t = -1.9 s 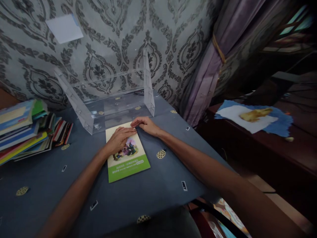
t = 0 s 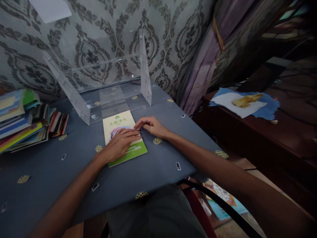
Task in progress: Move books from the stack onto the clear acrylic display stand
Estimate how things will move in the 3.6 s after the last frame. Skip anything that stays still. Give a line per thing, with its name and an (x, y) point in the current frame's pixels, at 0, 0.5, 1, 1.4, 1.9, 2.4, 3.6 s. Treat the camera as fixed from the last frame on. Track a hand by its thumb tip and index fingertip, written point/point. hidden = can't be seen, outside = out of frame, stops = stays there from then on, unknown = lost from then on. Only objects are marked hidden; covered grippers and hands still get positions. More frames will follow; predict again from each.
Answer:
left hand: (132, 141)/(143, 139) (134, 145)/(145, 145) (134, 155)/(147, 154) (132, 163)/(148, 156) (136, 177)/(144, 158) (126, 181)/(130, 163) (114, 163)/(119, 154)
right hand: (144, 127)/(135, 128) (143, 132)/(137, 134) (146, 141)/(140, 143) (149, 146)/(141, 148) (142, 178)/(136, 153) (141, 178)/(133, 156) (138, 156)/(130, 142)

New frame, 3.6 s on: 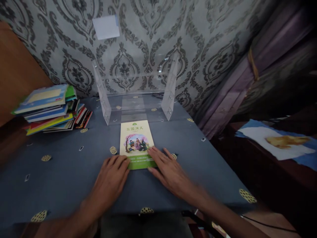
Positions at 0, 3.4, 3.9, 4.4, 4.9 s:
cream and green illustrated book: (137, 143) (144, 124) (144, 130) (143, 131) (145, 127)
left hand: (127, 168)/(132, 160) (126, 121)/(130, 115) (132, 130)/(135, 126) (134, 132)/(134, 129) (135, 130)/(137, 124)

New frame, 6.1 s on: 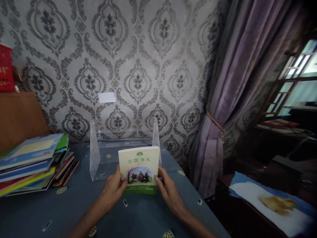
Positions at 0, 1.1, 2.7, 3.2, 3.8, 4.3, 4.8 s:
cream and green illustrated book: (140, 171) (142, 151) (148, 104) (145, 103) (142, 109) stops
left hand: (125, 180)/(126, 168) (129, 159)/(130, 151) (130, 112)/(129, 104) (132, 112)/(131, 101) (131, 113)/(132, 106) (131, 111)/(131, 110) (131, 111)/(130, 111)
right hand: (156, 176)/(151, 166) (158, 155)/(155, 149) unknown

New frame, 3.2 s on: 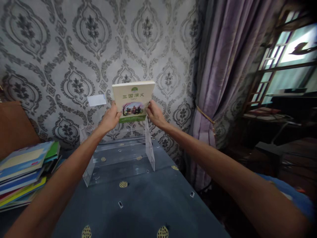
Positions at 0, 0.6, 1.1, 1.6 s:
cream and green illustrated book: (133, 103) (132, 109) stops
left hand: (120, 113)/(119, 103) (121, 114)/(121, 107) (121, 113)/(121, 112) (120, 113)/(120, 113)
right hand: (146, 109)/(144, 105) (144, 111)/(141, 109) (144, 111)/(142, 112) (144, 110)/(143, 115)

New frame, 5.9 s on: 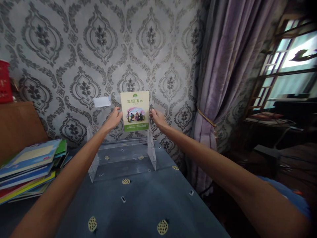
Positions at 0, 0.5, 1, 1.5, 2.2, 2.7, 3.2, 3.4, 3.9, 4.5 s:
light blue storybook: (33, 155) (33, 155) (33, 155) (31, 155) (30, 168) (44, 195) (59, 220) (65, 218) (75, 226) (112, 237)
left hand: (122, 112)/(121, 109) (120, 137)/(119, 140) (69, 158)/(69, 148) (40, 162)/(44, 154) (43, 176)/(52, 163) (61, 204)/(68, 185) (78, 223)/(88, 200) (87, 210)/(86, 198) (61, 207)/(58, 200) (106, 203)/(107, 190)
right hand: (152, 109)/(149, 115) (150, 129)/(154, 138) (120, 199)/(120, 208) (124, 196)/(128, 208) (124, 198)/(128, 210) (123, 199)/(128, 211) (123, 200)/(128, 212) (124, 200)/(128, 212) (123, 201)/(130, 213) (128, 197)/(128, 205)

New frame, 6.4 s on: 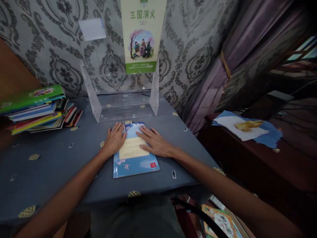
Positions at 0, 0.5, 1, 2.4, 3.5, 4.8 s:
light blue storybook: (134, 148) (134, 148) (134, 148) (133, 147) (141, 184) (135, 147)
left hand: (125, 132)/(125, 125) (125, 132)/(124, 126) (120, 142)/(119, 133) (120, 147)/(120, 137) (116, 194)/(125, 174) (121, 133)/(117, 133)
right hand: (139, 147)/(136, 133) (143, 164)/(137, 148) (147, 169)/(138, 157) (136, 161)/(131, 147) (172, 206)/(160, 192) (141, 130)/(144, 129)

